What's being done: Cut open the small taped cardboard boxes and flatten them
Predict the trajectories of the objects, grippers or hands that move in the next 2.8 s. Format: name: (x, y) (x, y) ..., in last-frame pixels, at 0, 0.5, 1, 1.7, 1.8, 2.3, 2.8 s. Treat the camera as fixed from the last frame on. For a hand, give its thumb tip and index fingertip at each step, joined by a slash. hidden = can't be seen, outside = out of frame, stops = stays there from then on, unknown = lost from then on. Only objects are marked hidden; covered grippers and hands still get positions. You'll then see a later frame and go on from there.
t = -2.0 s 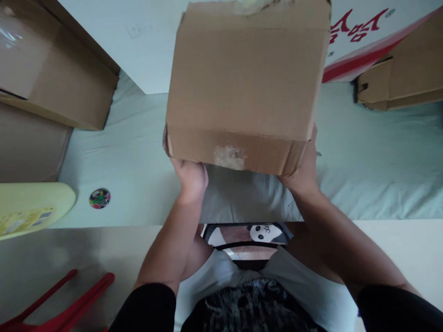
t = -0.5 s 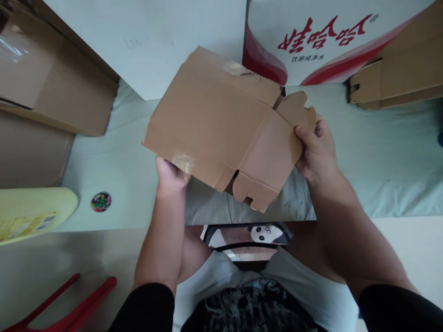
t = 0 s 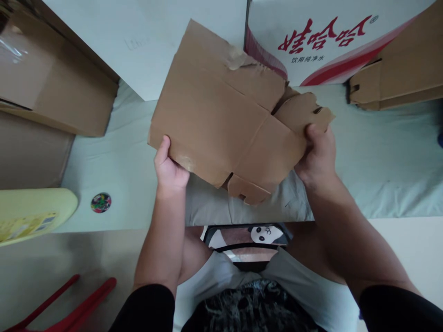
small brown cardboard box: (232, 115) (232, 154) (247, 169) (241, 173) (240, 171) (228, 146) (199, 95)
left hand: (166, 133)/(172, 133) (161, 143)/(171, 142) (189, 149)/(191, 145) (194, 151)/(189, 146) (193, 149)/(187, 145) (183, 141)/(182, 140) (153, 131)/(161, 135)
right hand: (311, 124)/(307, 118) (338, 133)/(302, 131) (304, 143)/(280, 144) (285, 136)/(282, 147) (293, 131)/(282, 141) (267, 151)/(265, 148) (317, 129)/(292, 128)

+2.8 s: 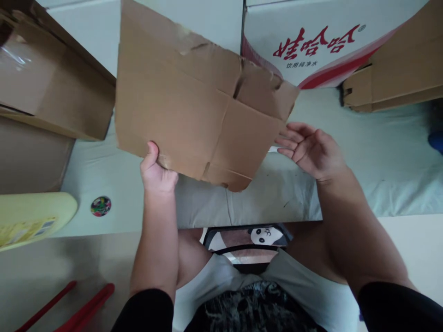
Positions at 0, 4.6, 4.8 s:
small brown cardboard box: (197, 100) (436, 28) (359, 93)
left hand: (152, 135)/(160, 138) (193, 138)/(199, 146) (187, 140)/(195, 149)
right hand: (310, 132)/(287, 131) (359, 120)/(379, 95) (349, 135)/(369, 110)

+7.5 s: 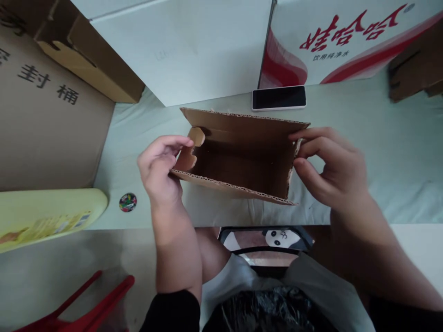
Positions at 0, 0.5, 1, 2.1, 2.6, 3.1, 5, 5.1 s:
small taped cardboard box: (241, 157) (247, 158) (244, 163) (226, 99) (270, 134) (252, 153) (275, 160) (274, 160)
left hand: (174, 157)/(185, 140) (173, 153)/(199, 153) (201, 150)/(184, 128) (172, 135)/(196, 136) (238, 155)/(247, 181) (230, 150)/(228, 136) (253, 160)/(262, 148) (253, 160)/(262, 147)
right hand: (293, 158)/(297, 164) (314, 158)/(314, 146) unknown

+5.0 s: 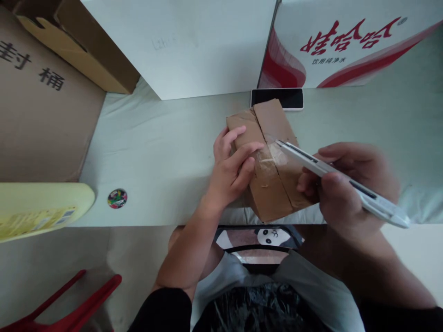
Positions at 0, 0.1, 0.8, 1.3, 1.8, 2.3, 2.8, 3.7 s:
white utility knife: hidden hidden (324, 190) (327, 192) (319, 189) (321, 192) (324, 198) (342, 218)

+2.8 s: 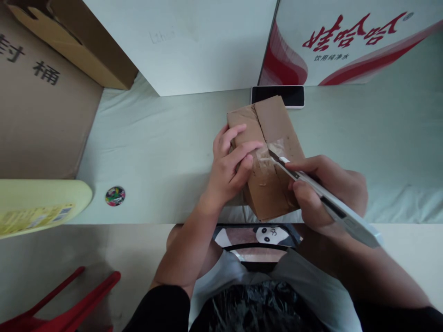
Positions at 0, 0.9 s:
white utility knife: (324, 197) (342, 218)
right hand: (291, 183)/(284, 177) (301, 194)/(292, 192)

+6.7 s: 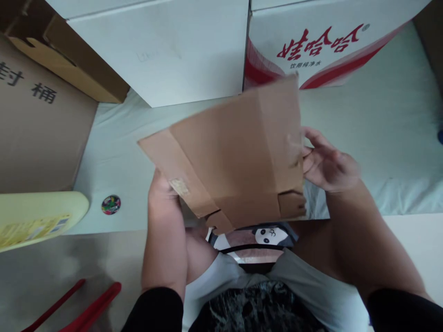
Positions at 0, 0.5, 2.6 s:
small taped cardboard box: (232, 155) (216, 120) outside
right hand: (335, 151)/(298, 131) (287, 154)/(286, 138) (387, 102)/(420, 82)

